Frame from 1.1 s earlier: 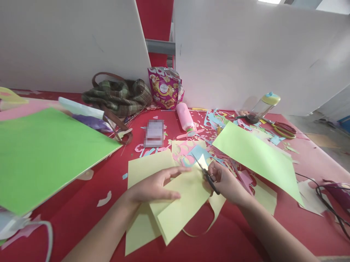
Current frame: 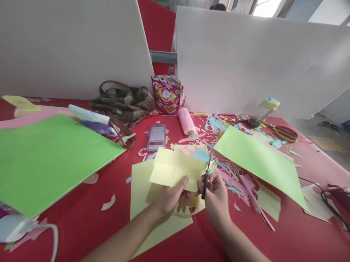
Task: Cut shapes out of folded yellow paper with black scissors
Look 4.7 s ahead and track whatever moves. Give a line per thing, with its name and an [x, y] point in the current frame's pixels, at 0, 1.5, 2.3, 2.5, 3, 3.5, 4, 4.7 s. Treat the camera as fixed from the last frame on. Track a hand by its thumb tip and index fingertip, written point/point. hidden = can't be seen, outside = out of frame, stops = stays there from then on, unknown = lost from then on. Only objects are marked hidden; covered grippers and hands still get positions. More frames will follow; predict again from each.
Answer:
black scissors: [206, 178] [203, 187] [202, 186] [201, 186] [200, 187] [200, 187] [201, 187] [205, 189]
left hand: [188, 176]/[190, 202] [182, 175]/[171, 197] unknown
right hand: [199, 181]/[211, 184] [209, 189]/[205, 197] [206, 188]/[203, 195] [206, 188]/[202, 194] [205, 190]/[203, 196] [206, 190]/[203, 195] [206, 190]/[204, 194] [209, 192]/[207, 197]

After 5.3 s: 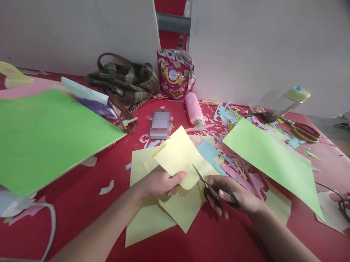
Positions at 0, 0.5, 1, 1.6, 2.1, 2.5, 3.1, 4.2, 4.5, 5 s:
left hand: [185, 176]/[169, 194] [188, 174]/[168, 194] [188, 174]/[170, 194] [188, 176]/[170, 195] [189, 176]/[173, 191] [190, 177]/[175, 191] [190, 178]/[174, 193] [191, 179]/[176, 192] [192, 179]/[175, 192] [192, 179]/[180, 190]

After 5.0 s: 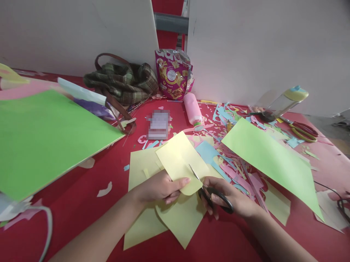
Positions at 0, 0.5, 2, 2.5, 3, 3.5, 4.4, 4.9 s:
left hand: [191, 181]/[179, 191] [191, 181]/[178, 191] [193, 183]/[190, 185] stops
right hand: [211, 198]/[209, 197] [210, 198]/[207, 197] [207, 198]/[206, 196] [207, 198]/[206, 197] [206, 198]/[205, 196] [206, 198]/[205, 195] [209, 197]/[204, 197] [204, 197]/[201, 196]

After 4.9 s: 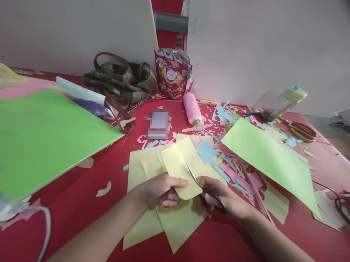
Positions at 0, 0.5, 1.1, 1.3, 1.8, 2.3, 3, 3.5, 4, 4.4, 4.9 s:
left hand: [190, 184]/[190, 186] [188, 183]/[190, 187] [187, 184]/[190, 187] [188, 184]/[190, 189] [188, 185]/[190, 188] [188, 184]/[191, 188] [189, 185]/[193, 189] [189, 187]/[193, 193] [187, 186]/[192, 190] [187, 187]/[190, 191] [187, 186]/[181, 194]

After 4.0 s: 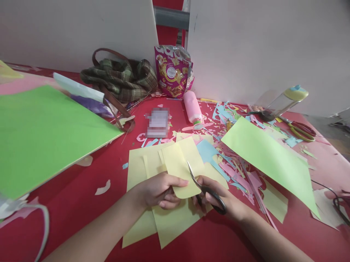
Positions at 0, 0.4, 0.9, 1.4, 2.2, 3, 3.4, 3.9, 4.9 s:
left hand: [187, 185]/[192, 189] [187, 186]/[189, 190] [187, 185]/[181, 193] [187, 184]/[179, 192] [187, 186]/[184, 195] [187, 187]/[184, 195] [187, 187]/[176, 193] [187, 187]/[172, 194] [188, 188]/[171, 195]
right hand: [206, 195]/[199, 196] [204, 195]/[200, 195] [203, 194]/[201, 193] [201, 194]/[201, 194] [206, 194]/[196, 192] [203, 193]/[199, 194] [201, 193]/[199, 194] stops

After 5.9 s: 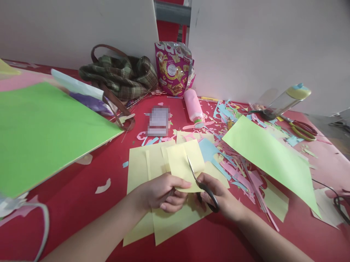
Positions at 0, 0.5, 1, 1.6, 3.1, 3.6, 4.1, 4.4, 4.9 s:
black scissors: [200, 184] [201, 185] [207, 188] [210, 178] [208, 187] stops
folded yellow paper: [185, 165] [186, 165] [175, 155] [193, 180] hidden [192, 177] [193, 179] stops
left hand: [189, 187]/[173, 195] [190, 187]/[173, 194] [184, 166]/[173, 181] [197, 189]/[194, 204] unknown
right hand: [201, 192]/[202, 191] [202, 192]/[202, 191] [210, 194]/[208, 192] [200, 192]/[214, 180] [209, 191]/[208, 194] [209, 191]/[206, 194] [207, 190]/[205, 193] stops

